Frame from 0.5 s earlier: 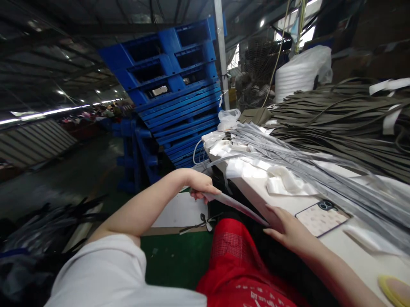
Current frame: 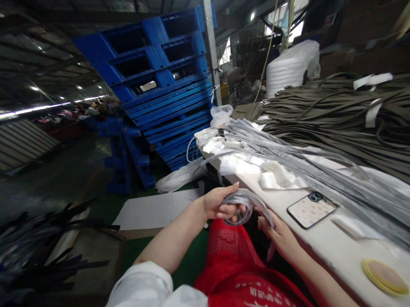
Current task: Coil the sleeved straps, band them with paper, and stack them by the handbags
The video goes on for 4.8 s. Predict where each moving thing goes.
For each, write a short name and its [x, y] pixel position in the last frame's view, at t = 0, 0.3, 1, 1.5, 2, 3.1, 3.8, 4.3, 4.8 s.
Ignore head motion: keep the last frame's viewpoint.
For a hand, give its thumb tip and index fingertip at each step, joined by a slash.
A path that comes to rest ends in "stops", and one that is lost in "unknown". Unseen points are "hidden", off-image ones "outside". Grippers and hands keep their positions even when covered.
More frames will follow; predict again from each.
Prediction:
plastic-sleeved strap: [241, 206] [238, 191] [256, 192] [264, 222] [275, 236] [291, 281] [286, 284] stops
white paper strip: hidden hidden hidden hidden hidden outside [309, 286] outside [309, 293]
left hand: [236, 183]/[244, 211] [230, 171]/[241, 185] [260, 185]/[260, 189] [273, 230]/[257, 232] [264, 210]/[281, 235] [304, 262]/[298, 273] [294, 258]/[297, 271] stops
right hand: [259, 219]/[253, 213] [268, 225]/[264, 235] [262, 225]/[256, 237] [279, 239]/[280, 247] [284, 240]/[272, 237] outside outside/[320, 306] outside [305, 286]/[314, 304]

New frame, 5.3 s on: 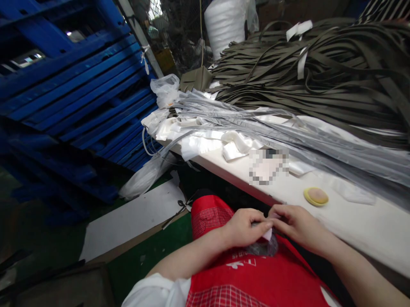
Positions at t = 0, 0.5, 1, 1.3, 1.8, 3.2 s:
plastic-sleeved strap: [264, 244] [268, 245] [269, 243] [273, 246] [264, 231] [310, 225]
white paper strip: [268, 233] [271, 226] [271, 221] [275, 226] [271, 221] [307, 227]
left hand: [270, 224]/[268, 232] [269, 227]/[269, 234] [273, 228]/[268, 221] [280, 235]/[271, 219] [277, 226]/[276, 220] [313, 227]/[308, 219]
right hand: [268, 221]/[274, 229] [264, 217]/[262, 222] [272, 224]/[268, 224] [273, 228]/[274, 229] [285, 237]/[270, 220] outside

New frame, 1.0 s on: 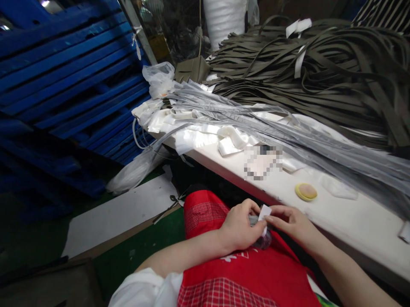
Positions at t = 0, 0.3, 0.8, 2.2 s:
plastic-sleeved strap: [261, 236] [265, 238] [257, 225] [301, 219]
white paper strip: [264, 215] [268, 219] [264, 215] [298, 220]
left hand: [266, 222]/[261, 215] [272, 229]/[264, 213] [270, 220]/[268, 214] [304, 220]/[299, 213]
right hand: [266, 218]/[261, 218] [266, 222]/[266, 223] [277, 230]/[263, 214] outside

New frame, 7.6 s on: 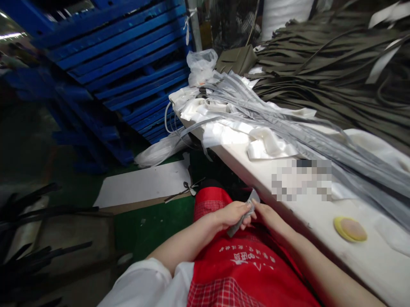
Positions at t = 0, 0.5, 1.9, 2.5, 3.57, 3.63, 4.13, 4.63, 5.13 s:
plastic-sleeved strap: [245, 213] [246, 211] [245, 236] [253, 227] [225, 185] [227, 191] [250, 205] [237, 180] [242, 192]
left hand: [254, 202]/[255, 219] [255, 203]/[254, 220] [262, 229]/[254, 244] [251, 229]/[244, 244] [218, 173]/[228, 163] [220, 175]/[225, 160] [245, 180]/[252, 222] [250, 198]/[242, 179] [232, 162]/[259, 194]
right hand: [251, 202]/[246, 214] [316, 177]/[295, 162] [253, 240]/[242, 221] [261, 236]/[251, 215] [231, 238]/[230, 246] [241, 254]/[235, 260] [248, 209]/[242, 193] [289, 202]/[278, 215] [238, 217]/[236, 225]

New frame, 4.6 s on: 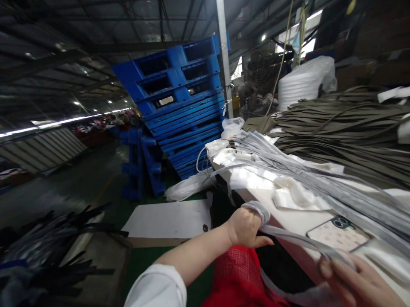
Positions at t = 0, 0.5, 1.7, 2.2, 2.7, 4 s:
plastic-sleeved strap: [264, 222] [268, 233] [247, 204] [279, 254] [290, 249] outside
left hand: [277, 239]/[269, 223] [259, 202]/[284, 235] [232, 178]/[248, 184] [282, 250]/[265, 265] [276, 221]/[298, 243] outside
right hand: [321, 256]/[313, 274] [266, 262]/[265, 277] [275, 270]/[271, 288] [298, 264]/[300, 268] [299, 255]/[284, 275] outside

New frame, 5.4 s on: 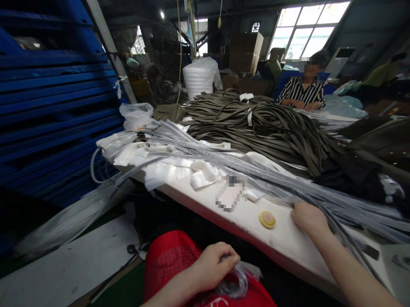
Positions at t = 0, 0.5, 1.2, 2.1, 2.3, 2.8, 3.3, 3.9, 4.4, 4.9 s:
plastic-sleeved strap: [236, 279] [237, 280] [239, 279] [241, 274] [242, 274] [242, 274] [239, 273] [234, 276] [228, 283] [239, 285]
white paper strip: hidden [302, 261] [284, 246] [295, 239] [291, 236] [291, 235] [301, 226] [258, 282] [250, 278] [244, 275]
white paper strip: hidden [302, 261] [285, 245] [293, 234] [292, 234] [297, 238] stops
left hand: [238, 259]/[240, 264] [241, 258]/[243, 263] [242, 257]/[242, 264] [244, 255]/[244, 265] [244, 254]/[244, 263] [243, 254]/[244, 263] [243, 252]/[242, 261] [238, 246]/[241, 259] [236, 254]/[241, 260] [242, 265]/[244, 268]
right hand: [299, 211]/[298, 215] [325, 269]/[321, 272] [294, 252]/[287, 251] [298, 245]/[298, 241] [300, 244]/[299, 243] [299, 243]/[300, 244] [310, 239]/[305, 230] [259, 282]/[268, 295] [240, 268]/[239, 270] [240, 259]/[246, 268]

